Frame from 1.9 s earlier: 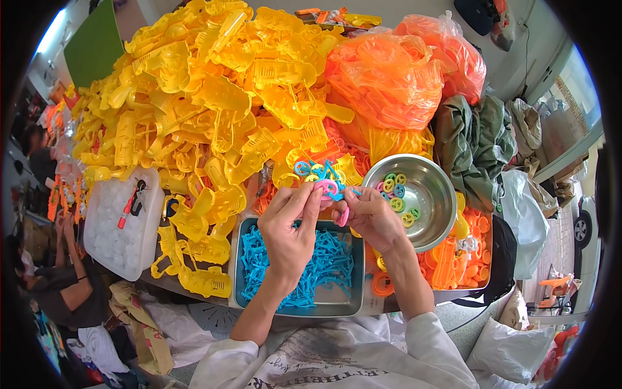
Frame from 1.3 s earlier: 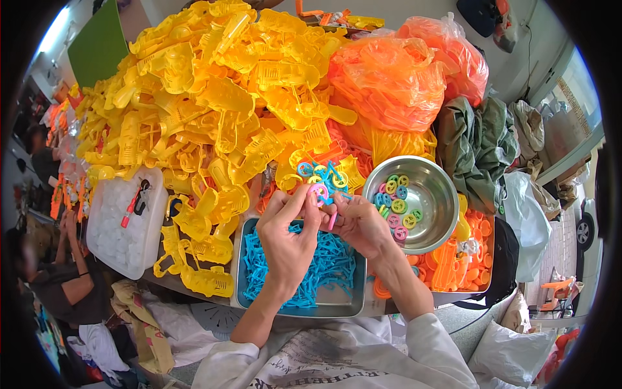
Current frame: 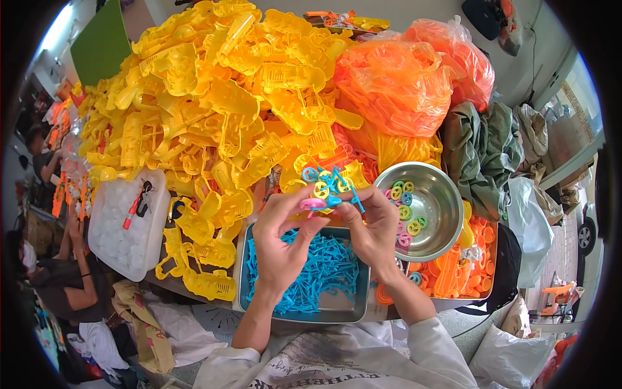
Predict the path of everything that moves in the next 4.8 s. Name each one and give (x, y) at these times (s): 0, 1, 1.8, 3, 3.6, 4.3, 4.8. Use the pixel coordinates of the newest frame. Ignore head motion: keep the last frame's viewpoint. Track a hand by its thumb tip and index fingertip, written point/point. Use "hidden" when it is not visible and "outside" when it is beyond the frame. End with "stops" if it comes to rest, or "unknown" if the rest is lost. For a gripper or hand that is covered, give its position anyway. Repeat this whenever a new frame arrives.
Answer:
blue toy bicycle with pink wheels: (332, 202) (328, 165) (324, 191) stops
left hand: (317, 212)/(313, 190) (318, 165)/(310, 157) (300, 262)/(300, 250) (306, 295)/(309, 289) (291, 281)/(292, 273) (272, 280)/(274, 267) (310, 283)/(308, 258)
right hand: (340, 203)/(342, 201) (340, 171)/(349, 165) (333, 224)/(330, 219) (332, 262)/(337, 247) (333, 258)/(335, 245) (326, 268)/(333, 256) (325, 264)/(334, 257)

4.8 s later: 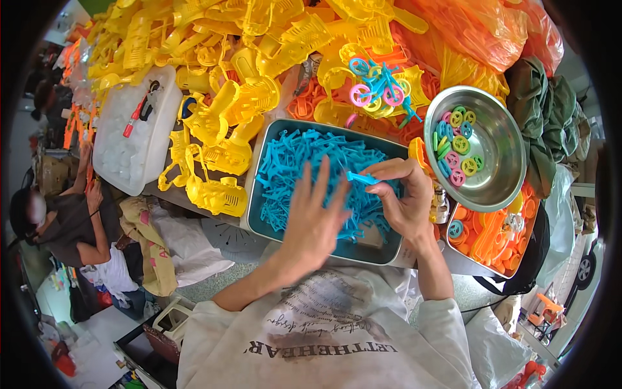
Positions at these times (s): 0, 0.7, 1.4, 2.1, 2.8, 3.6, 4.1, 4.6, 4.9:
blue plastic toy bicycle frame: (364, 179) (362, 165) (350, 172) (347, 176) (343, 183) (342, 182) (345, 183) stops
small blue plastic pin piece: hidden hidden hidden (322, 161) (330, 173) (340, 169) (343, 170) stops
left hand: (339, 206)/(342, 172) (317, 189)/(320, 171) (323, 182)/(324, 172) (313, 168)/(319, 156) (326, 175)/(323, 157) (340, 175)/(344, 154) (339, 178)/(335, 171) stops
right hand: (365, 184)/(378, 176) (368, 174)/(377, 165) (360, 181)/(369, 174) (354, 188)/(362, 177) (354, 194)/(356, 186) (353, 196)/(352, 189) (354, 193)/(355, 187) (361, 194)/(355, 188) (366, 197)/(355, 188)

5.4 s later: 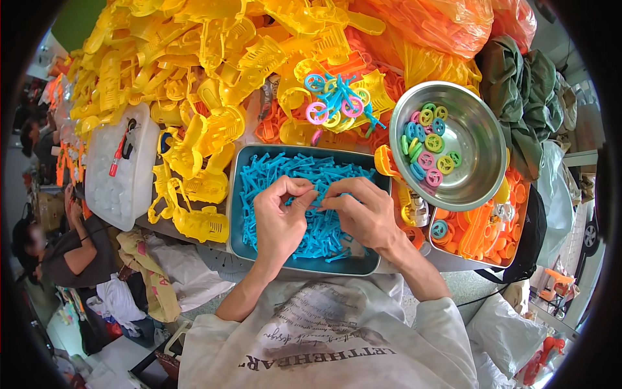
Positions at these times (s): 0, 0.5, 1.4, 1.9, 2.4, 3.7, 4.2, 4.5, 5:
blue plastic toy bicycle frame: (319, 197) (318, 193) (321, 198) (313, 192) (316, 189) (328, 177) (332, 177) (332, 174) (326, 175)
left hand: (312, 193)/(307, 194) (303, 205)/(313, 183) (303, 200)/(314, 185) (296, 196)/(305, 181) (306, 198)/(306, 175) (286, 190)/(283, 183) (308, 192)/(309, 183) (296, 191)/(293, 181) (286, 189)/(287, 176)
right hand: (340, 210)/(328, 203) (333, 205)/(331, 202) (339, 203)/(330, 205) (318, 203)/(319, 179) (324, 205)/(319, 187) (324, 182)/(319, 169) (328, 183)/(325, 168) (326, 181)/(325, 167) (320, 184)/(320, 171)

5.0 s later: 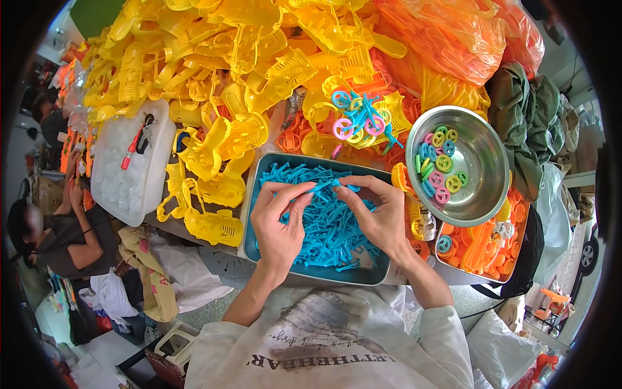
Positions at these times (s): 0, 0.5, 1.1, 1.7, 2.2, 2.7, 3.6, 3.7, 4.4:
blue plastic toy bicycle frame: (345, 187) (347, 186) (345, 190) (350, 190) (346, 201) (371, 191) (355, 189) (355, 189) (359, 184)
blue plastic toy bicycle fork: (320, 187) (326, 186) (328, 189) (332, 193) (337, 201) (356, 190) hidden hidden hidden
left hand: (305, 197)/(309, 184) (310, 196)/(312, 186) (315, 198)/(315, 191) (320, 204)/(316, 199) (328, 213)/(327, 211) (273, 192)/(270, 180) (284, 192)/(287, 181) (282, 191)/(286, 180) (313, 204)/(316, 194)
right hand: (340, 194)/(340, 183) (341, 192)/(341, 181) (342, 193)/(341, 185) (348, 192)/(343, 187) (342, 210)/(344, 206) (352, 196)/(352, 190) (345, 197)/(344, 181) (346, 195)/(345, 179) (351, 191)/(349, 178)

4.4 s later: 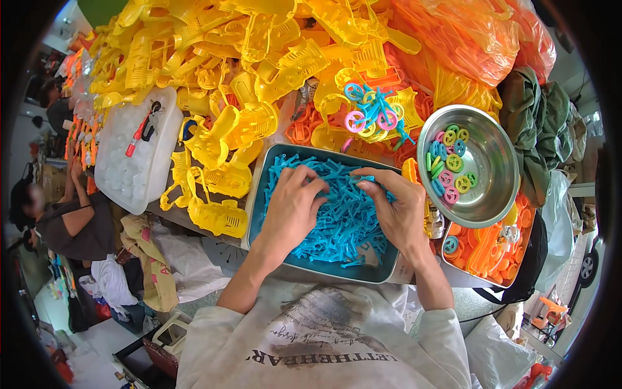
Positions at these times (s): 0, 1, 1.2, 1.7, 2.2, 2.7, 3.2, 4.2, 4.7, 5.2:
left hand: (320, 198)/(324, 188) (267, 207)/(269, 197) (273, 223)/(278, 213) (282, 221)/(287, 212) (321, 228)/(324, 217) (311, 234)/(317, 229) (314, 241)/(323, 235) (319, 246)/(325, 243) (316, 245)/(321, 238) (312, 242)/(316, 236)
right hand: (360, 186)/(359, 173) (355, 186)/(347, 176) (355, 184)/(348, 178) (362, 179)/(351, 174) (359, 178)/(350, 173) (359, 181)/(349, 175) (357, 184)/(348, 180) (355, 185)/(347, 180) (358, 181)/(348, 182) (358, 184)/(350, 185)

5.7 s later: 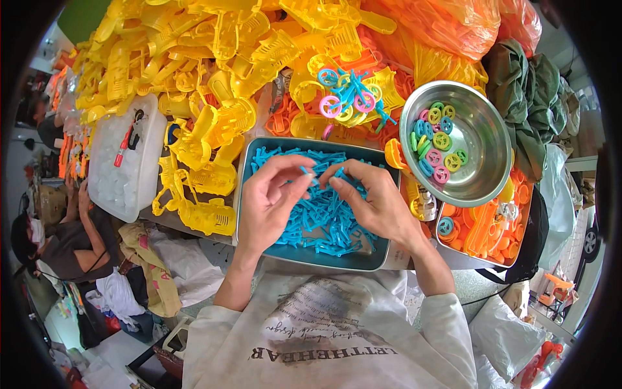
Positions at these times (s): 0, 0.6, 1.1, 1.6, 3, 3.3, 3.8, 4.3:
blue plastic toy bicycle frame: (338, 174) (335, 196) (338, 197) (342, 191) (332, 190) (331, 196) (331, 192) (336, 180)
blue plastic toy handlebar: (307, 172) (335, 185) (336, 188) hidden (325, 194) (323, 198) (325, 193) (331, 169)
left hand: (309, 181)/(304, 167) (328, 181)/(326, 178) (329, 185)/(332, 184) (326, 194)/(341, 179) (328, 190)/(347, 170) (323, 192)/(344, 176) (326, 185)/(345, 175) (319, 173)/(325, 166)
right hand: (335, 182)/(328, 181) (335, 203)/(330, 203) (332, 208)/(324, 206) (334, 206)/(337, 180) (347, 189)/(334, 183) (344, 192)/(334, 189) (344, 187)/(335, 187) (345, 177)/(328, 198)

